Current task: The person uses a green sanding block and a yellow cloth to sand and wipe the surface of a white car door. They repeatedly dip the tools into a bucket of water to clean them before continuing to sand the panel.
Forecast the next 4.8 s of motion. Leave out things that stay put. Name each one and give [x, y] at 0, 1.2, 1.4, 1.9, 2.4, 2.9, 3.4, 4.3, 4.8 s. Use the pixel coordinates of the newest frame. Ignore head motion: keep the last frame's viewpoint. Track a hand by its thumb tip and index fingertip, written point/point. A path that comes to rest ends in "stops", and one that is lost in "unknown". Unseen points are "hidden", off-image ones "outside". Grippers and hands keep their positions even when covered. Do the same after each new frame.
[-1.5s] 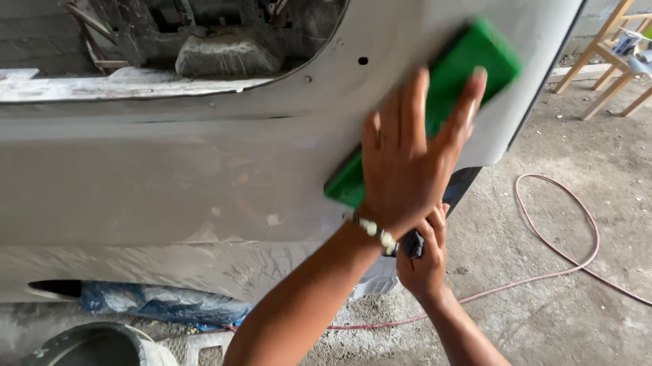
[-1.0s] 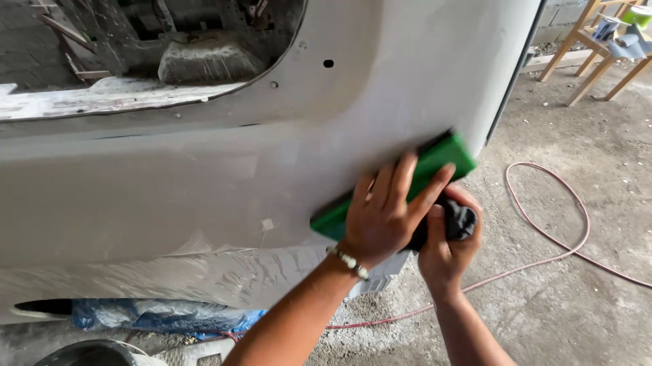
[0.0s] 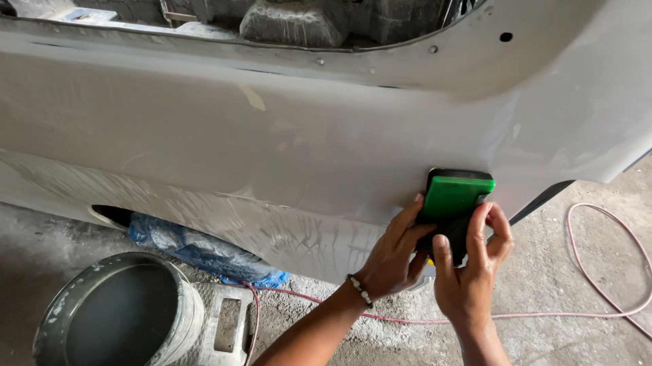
green sanding block: [451, 208] [343, 230] [310, 224] [319, 232] [326, 239] [321, 239] [326, 254] [324, 246] [313, 256]
yellow and grey cloth: [451, 247] [243, 230] [259, 252] [288, 261] [291, 264] [286, 272] [290, 263] [281, 300] [261, 309]
left hand: [429, 249]/[431, 224] [234, 217]/[250, 227] [262, 226]/[284, 209] [284, 230]/[293, 227] [286, 233]/[293, 230] [286, 240]/[294, 245] [284, 225]/[293, 230] [290, 275]/[282, 283] [274, 283]/[274, 290]
right hand: [440, 238]/[477, 205] [321, 248]/[353, 223] [311, 259]/[330, 228] [296, 257]/[340, 220] [302, 259]/[346, 226] [292, 268]/[346, 232] [296, 290]/[345, 235] [307, 274]/[352, 232] [292, 285]/[342, 232]

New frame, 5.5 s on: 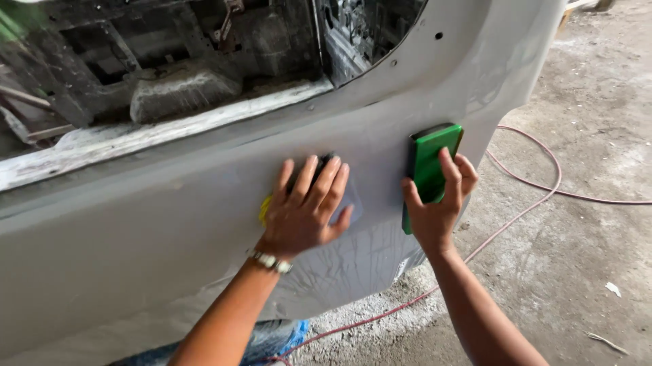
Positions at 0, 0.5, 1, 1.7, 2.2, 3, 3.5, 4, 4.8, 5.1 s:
green sanding block: [432, 175] [427, 191] [448, 213] [357, 157] [422, 145] [452, 194] [401, 206] [442, 184] [447, 93] [451, 66]
yellow and grey cloth: [301, 193] [406, 139] [489, 64] [234, 208] [274, 197] [336, 187] [358, 190] [360, 189] [337, 138] [327, 138]
left hand: [348, 202]/[345, 167] [439, 134]/[442, 113] [524, 78]/[527, 64] [271, 209]/[276, 185] [304, 195]/[307, 168] [364, 193]/[373, 166] [382, 198]/[393, 176] [384, 201]/[394, 173] [360, 147]/[368, 117] [356, 150]/[357, 116]
right hand: [407, 181]/[442, 150] [396, 200]/[433, 176] [458, 202]/[481, 185] [361, 163]/[372, 132] [409, 141]/[434, 114] [457, 177]/[493, 164] [407, 204]/[446, 184] [434, 178]/[470, 159] [419, 99]/[449, 70] [425, 72]/[451, 41]

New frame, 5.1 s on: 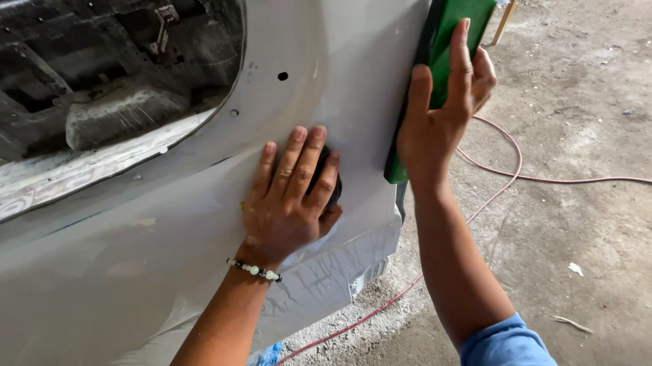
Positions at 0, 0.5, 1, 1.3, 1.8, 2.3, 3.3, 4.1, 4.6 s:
green sanding block: [438, 79] [396, 107] [459, 48] [464, 60] [457, 47] [471, 17] [444, 101] [444, 133] [439, 140]
yellow and grey cloth: [301, 183] [300, 177] [372, 112] [406, 87] [423, 72] [439, 68] [407, 26] outside [385, 2]
left hand: [338, 193]/[333, 152] [334, 185]/[332, 142] [399, 119]/[406, 73] [427, 91]/[435, 49] [442, 74]/[447, 21] [467, 67]/[448, 33] [443, 10]/outside outside [433, 16]/[427, 0]
right hand: [407, 88]/[436, 50] [400, 101]/[411, 52] [439, 57]/[461, 14] [448, 75]/[468, 38] [442, 67]/[462, 30] [449, 40]/outside [437, 99]/[448, 66] [452, 111]/[447, 92] [445, 119]/[438, 100]

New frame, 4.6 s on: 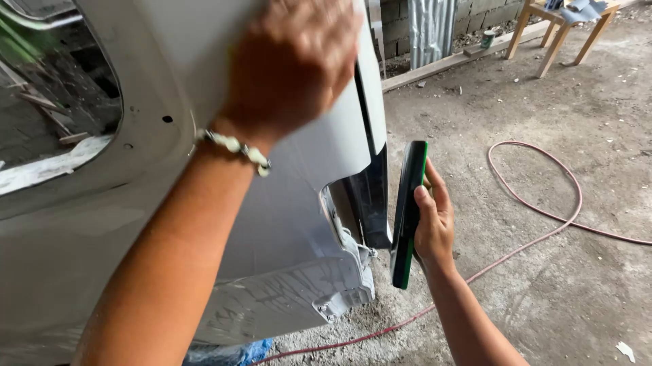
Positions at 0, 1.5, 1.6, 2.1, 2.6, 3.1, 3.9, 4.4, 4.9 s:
green sanding block: [409, 215] [388, 155] [388, 161] [369, 293] [336, 314] [303, 323] outside outside outside
yellow and grey cloth: [295, 46] [268, 103] [300, 163] [324, 280] [313, 317] [303, 325] [259, 333] outside outside
left hand: [367, 69]/[370, 45] [316, 100]/[309, 48] [340, 163]/[342, 127] [330, 287]/[343, 271] [326, 307]/[318, 300] [274, 314]/[282, 299] [200, 356]/[222, 340] outside outside
right hand: [419, 191]/[425, 161] [373, 157]/[401, 122] [384, 159]/[409, 117] [369, 270]/[374, 240] [330, 310]/[341, 279] [330, 296]/[317, 280] [262, 303]/[240, 316] [196, 365]/outside outside

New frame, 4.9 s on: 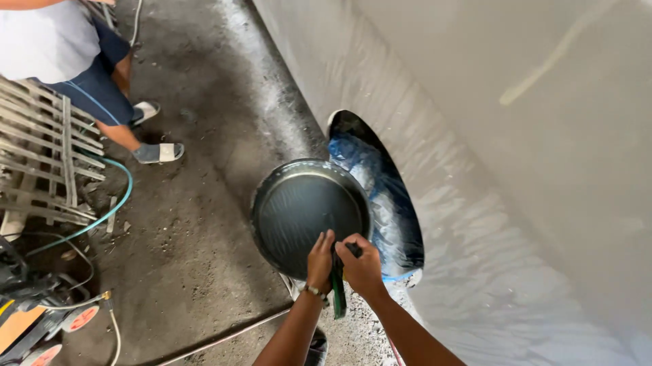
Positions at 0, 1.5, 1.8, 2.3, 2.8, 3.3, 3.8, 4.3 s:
green sanding block: [337, 280] [334, 260] [329, 250] [322, 267] [323, 264] [324, 247] [328, 257] [354, 261]
yellow and grey cloth: [351, 251] [334, 213] [343, 207] [340, 223] [338, 238] [324, 235] [328, 226] [341, 225]
left hand: [329, 235]/[331, 232] [338, 222]/[334, 218] [338, 225]/[333, 217] [317, 233]/[304, 242] [320, 229]/[315, 237] [306, 218]/[316, 205] [321, 217]/[327, 219] [329, 210]/[345, 203]
right hand: [338, 244]/[341, 249] [327, 208]/[328, 199] [340, 183]/[338, 187] [329, 249]/[339, 222] [336, 231]/[332, 230] [315, 233]/[324, 216] [327, 206]/[322, 208] [325, 226]/[339, 213]

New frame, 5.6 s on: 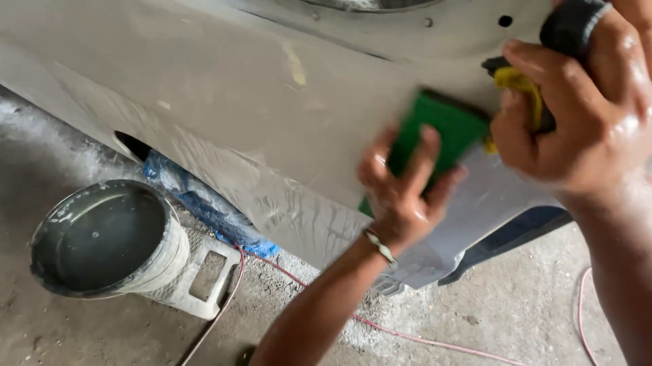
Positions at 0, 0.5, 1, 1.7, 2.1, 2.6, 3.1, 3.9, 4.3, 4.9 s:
green sanding block: [426, 150] [392, 155] [405, 156] [394, 157] [395, 150] [395, 143] [394, 156] [302, 102] [269, 95] [356, 159]
yellow and grey cloth: [535, 81] [504, 100] [433, 86] [447, 94] [444, 83] [444, 72] [442, 81] [456, 57] [338, 48] [333, 36]
left hand: [444, 159]/[411, 117] [420, 173]/[403, 139] [423, 167]/[425, 110] [426, 166]/[422, 113] [428, 160]/[419, 104] [431, 155]/[418, 101] [435, 176]/[412, 129] [360, 120]/[316, 91] [315, 112]/[263, 88] [380, 166]/[335, 126]
right hand: [529, 101]/[517, 58] [521, 105]/[535, 51] [432, 109]/[465, 30] [265, 349]/[259, 327] [271, 283]/[259, 249] [395, 230]/[390, 220] [416, 125]/[434, 75] [440, 72]/[436, 60] [320, 74]/[346, 48] [301, 33]/[308, 14]

